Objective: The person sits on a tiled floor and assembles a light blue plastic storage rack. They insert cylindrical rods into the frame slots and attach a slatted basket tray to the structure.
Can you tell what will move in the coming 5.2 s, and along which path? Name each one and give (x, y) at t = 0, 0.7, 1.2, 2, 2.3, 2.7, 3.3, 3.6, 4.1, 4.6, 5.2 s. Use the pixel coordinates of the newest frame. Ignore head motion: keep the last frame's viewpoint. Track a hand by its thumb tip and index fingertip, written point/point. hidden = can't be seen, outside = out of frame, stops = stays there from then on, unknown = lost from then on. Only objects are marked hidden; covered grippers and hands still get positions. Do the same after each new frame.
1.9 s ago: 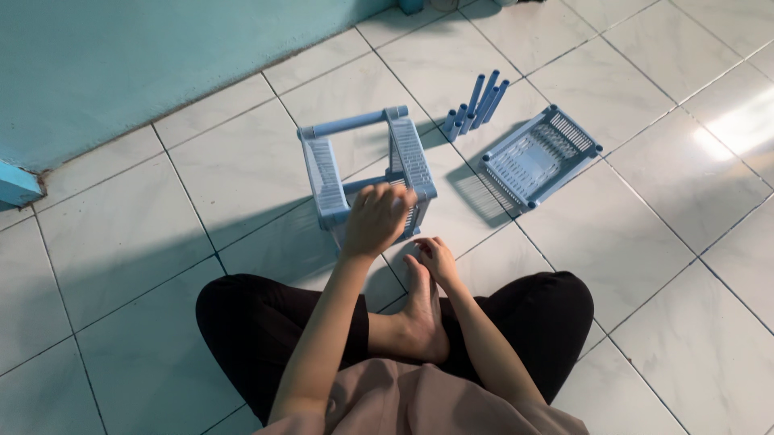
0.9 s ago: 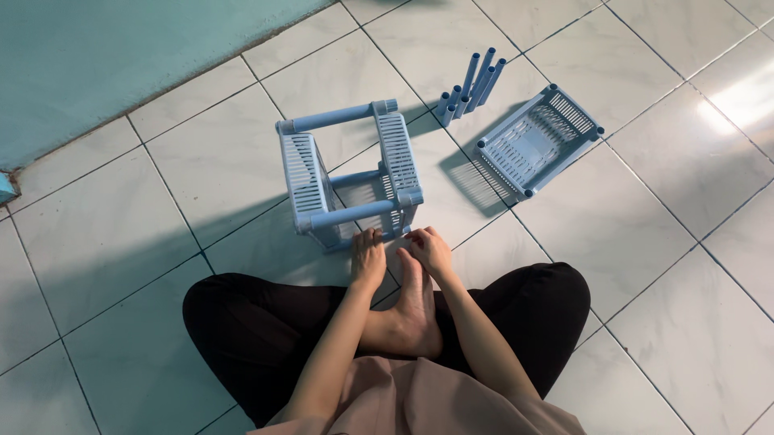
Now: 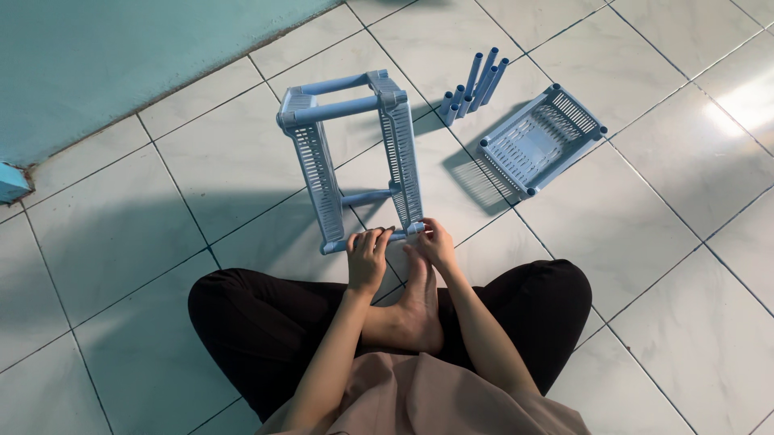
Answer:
left hand: (385, 240)/(390, 228) (382, 230)/(385, 218) (382, 224)/(385, 211) (391, 224)/(394, 207) (396, 226)/(387, 213) (397, 220)/(387, 210) (395, 219)/(386, 213) (395, 217)/(385, 211) (395, 216)/(384, 211) (392, 213)/(380, 219) (385, 197)/(378, 194)
right hand: (421, 233)/(421, 220) (461, 289)/(465, 296) (451, 293)/(459, 298) (417, 228)/(441, 200) (408, 222)/(430, 199) (408, 220)/(430, 195) (405, 220)/(430, 192) (404, 221)/(429, 193) (403, 221)/(429, 193) (400, 225)/(422, 192) (402, 221)/(423, 190)

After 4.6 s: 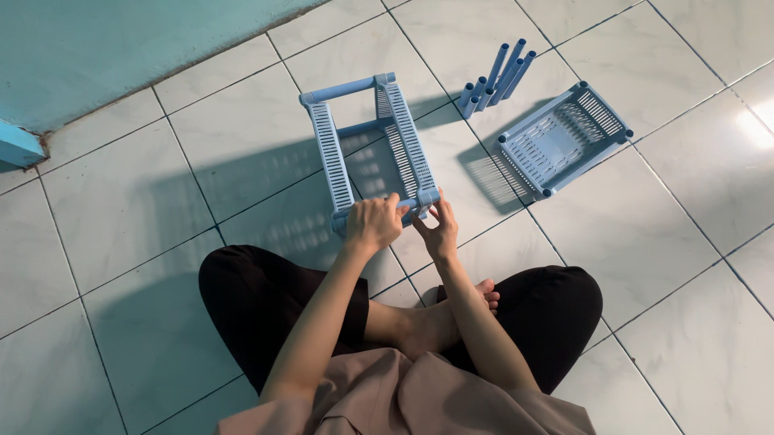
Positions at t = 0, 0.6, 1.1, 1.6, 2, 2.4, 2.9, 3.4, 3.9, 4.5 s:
left hand: (405, 205)/(393, 210) (399, 189)/(393, 184) (402, 214)/(385, 207) (400, 220)/(382, 212) (399, 225)/(379, 215) (398, 228)/(378, 217) (401, 224)/(383, 215) (399, 227)/(381, 217) (401, 225)/(383, 219) (405, 211)/(405, 195)
right hand: (413, 217)/(438, 185) (415, 213)/(439, 183) (411, 216)/(445, 179) (409, 223)/(442, 180) (412, 228)/(443, 188) (459, 202)/(451, 181) (445, 145)/(429, 133) (445, 148)/(427, 142) (472, 163)/(459, 152) (412, 216)/(442, 183)

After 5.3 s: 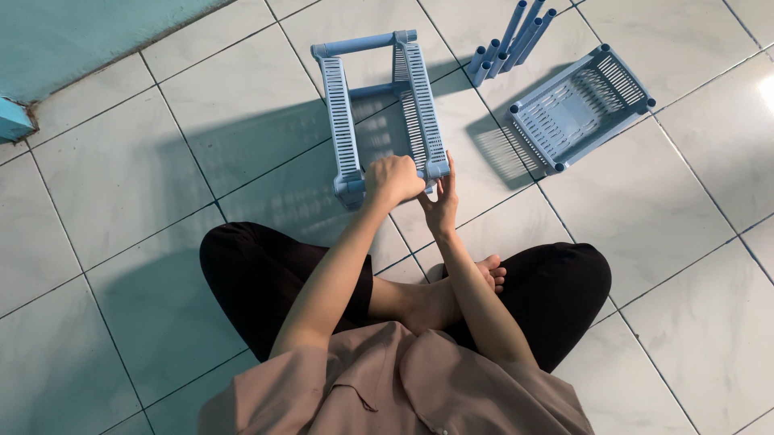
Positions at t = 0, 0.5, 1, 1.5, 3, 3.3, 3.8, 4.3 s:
light blue two-tier plastic rack: (380, 115) (378, 114) (375, 117) (359, 120) (347, 117) (350, 115) stops
left hand: (418, 181)/(407, 179) (403, 201)/(397, 180) (357, 214)/(334, 199) (364, 185)/(360, 172) (415, 154)/(409, 124) (417, 155)/(414, 117) stops
right hand: (413, 192)/(450, 154) (415, 187)/(445, 154) (414, 185)/(432, 165) (408, 188)/(426, 161) (419, 113)/(419, 112) (405, 122)/(402, 131) stops

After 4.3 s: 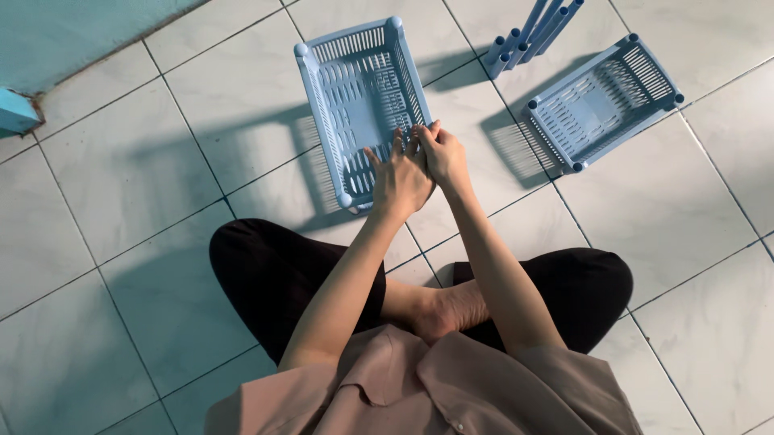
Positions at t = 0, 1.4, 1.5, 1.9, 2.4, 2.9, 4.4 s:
light blue two-tier plastic rack: (368, 114) (369, 127) (372, 131) (374, 131) (360, 129) stops
left hand: (432, 157)/(435, 118) (437, 174)/(438, 163) (432, 180)/(435, 164) (422, 192)/(409, 187) (414, 193)/(401, 202) (415, 186)/(402, 197) (408, 193)/(395, 200)
right hand: (420, 124)/(420, 133) (458, 173)/(451, 160) (458, 173)/(450, 163) (440, 182)/(435, 173) (434, 187)/(434, 172) (436, 186)/(436, 171) (424, 194)/(427, 176)

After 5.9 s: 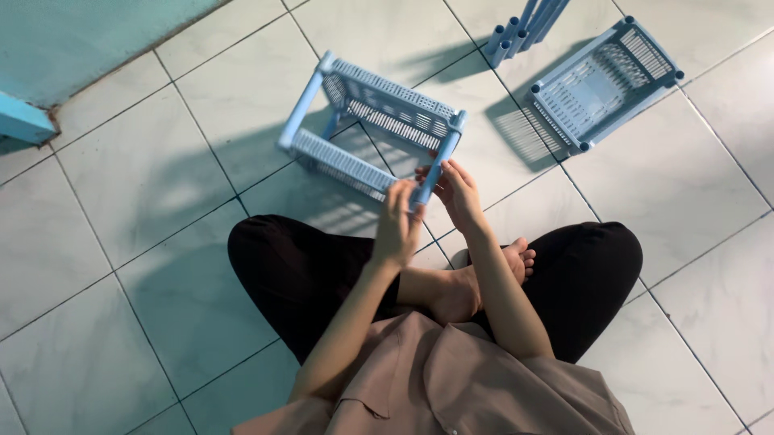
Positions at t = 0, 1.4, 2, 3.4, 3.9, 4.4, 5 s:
light blue two-tier plastic rack: (373, 133) (375, 165) (374, 160) (377, 168) (375, 164) (371, 165) (357, 149)
left hand: (423, 203)/(414, 180) (460, 94)/(445, 117) (457, 92)/(444, 112) (462, 108)/(459, 113) (471, 124)/(452, 126) (444, 158)/(436, 127) (395, 211)/(355, 190)
right hand: (448, 163)/(432, 151) (456, 145)/(448, 164) (458, 134)/(447, 155) (451, 235)/(466, 200) (454, 234)/(467, 203) (462, 209)/(472, 180) (435, 189)/(437, 165)

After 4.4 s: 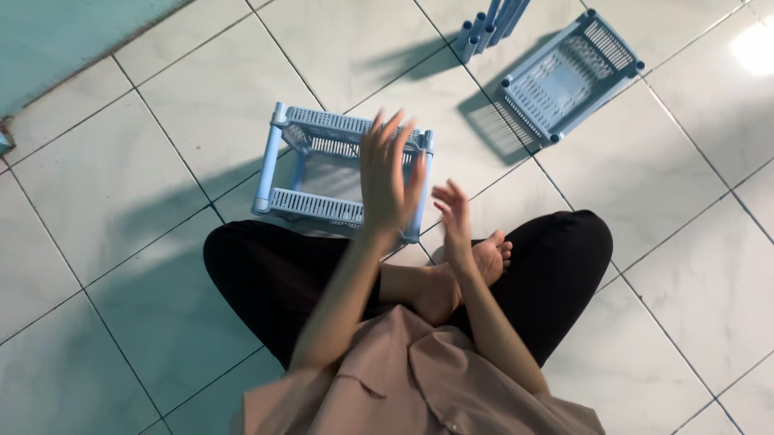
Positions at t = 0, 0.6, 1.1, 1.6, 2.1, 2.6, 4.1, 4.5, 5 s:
light blue two-tier plastic rack: (345, 172) (332, 154) (322, 114) (327, 111) (329, 105) (340, 123) (353, 137) (348, 135) (349, 130)
left hand: (418, 161)/(408, 130) (374, 215)/(332, 196) (297, 172)/(294, 156) (309, 199)/(307, 194) (327, 192)/(315, 197) (307, 181)/(307, 177) (411, 181)/(393, 162) (410, 172)/(389, 171) (407, 157)/(388, 172)
right hand: (441, 208)/(450, 179) (416, 188)/(416, 164) (401, 211)/(390, 195) (410, 198)/(411, 167) (401, 182)/(402, 166) (429, 161)/(419, 161) (436, 169)/(440, 136) (419, 177)/(436, 136) (407, 188)/(438, 135)

